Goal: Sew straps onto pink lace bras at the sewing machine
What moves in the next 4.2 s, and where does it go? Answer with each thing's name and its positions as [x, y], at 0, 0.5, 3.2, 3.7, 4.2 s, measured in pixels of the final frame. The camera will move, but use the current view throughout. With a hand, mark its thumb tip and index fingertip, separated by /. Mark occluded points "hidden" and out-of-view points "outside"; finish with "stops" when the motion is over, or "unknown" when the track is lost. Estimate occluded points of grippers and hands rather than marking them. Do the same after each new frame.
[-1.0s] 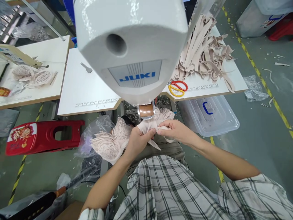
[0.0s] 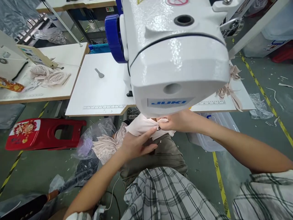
left hand: [154, 143]/[157, 127] [151, 133]/[159, 124] [158, 130]/[159, 117] [159, 132]/[157, 117] [160, 133]/[152, 117]
right hand: [162, 123]/[167, 124] [161, 121]/[158, 119] unknown

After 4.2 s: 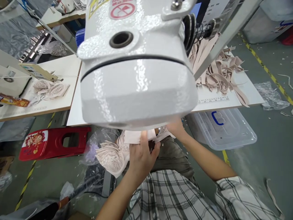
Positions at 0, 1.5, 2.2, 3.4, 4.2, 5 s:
pink lace bra: [140, 136] [147, 144] [154, 144] [146, 145] [140, 145] [142, 144]
red and yellow scissors: hidden [180, 111] [182, 107] [164, 155] [164, 155] [183, 112]
left hand: [156, 141]/[145, 125] [151, 148]/[155, 157] [152, 145]/[151, 155] [148, 146]/[148, 154] [144, 146]/[143, 154] [141, 143]/[143, 151]
right hand: [156, 110]/[156, 105] [156, 147]/[153, 144] [183, 104]/[182, 100] [167, 160]/[164, 152] [163, 161]/[159, 150] [179, 118]/[179, 112]

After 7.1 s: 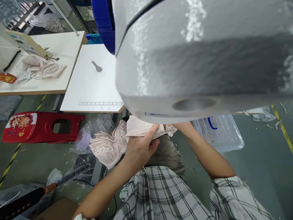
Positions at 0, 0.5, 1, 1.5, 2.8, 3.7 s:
pink lace bra: [144, 128] [145, 129] [137, 131] [137, 129] [154, 138] [153, 145]
left hand: [156, 138]/[158, 123] [156, 137]/[158, 124] [155, 138]/[157, 125] [158, 138]/[160, 124] [183, 172]/[175, 149] [159, 159]/[156, 169]

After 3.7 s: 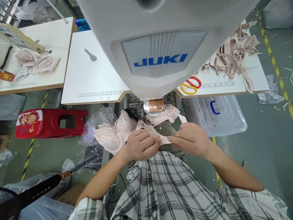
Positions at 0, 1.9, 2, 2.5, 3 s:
pink lace bra: [155, 133] [163, 112] stops
pink lace bra: [115, 133] [104, 141] [102, 143] [201, 161] [176, 135]
left hand: [159, 138]/[155, 147] [112, 145]/[112, 153] [115, 146]/[114, 155] [175, 125]/[167, 129] [169, 127]/[174, 128]
right hand: [170, 139]/[168, 143] [141, 134]/[140, 116] [138, 138]/[135, 119] [194, 164]/[208, 158] [208, 39]/[214, 45]

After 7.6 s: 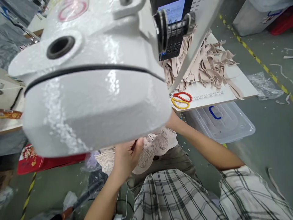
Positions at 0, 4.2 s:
left hand: [140, 138]/[145, 138] [138, 133]/[136, 135]

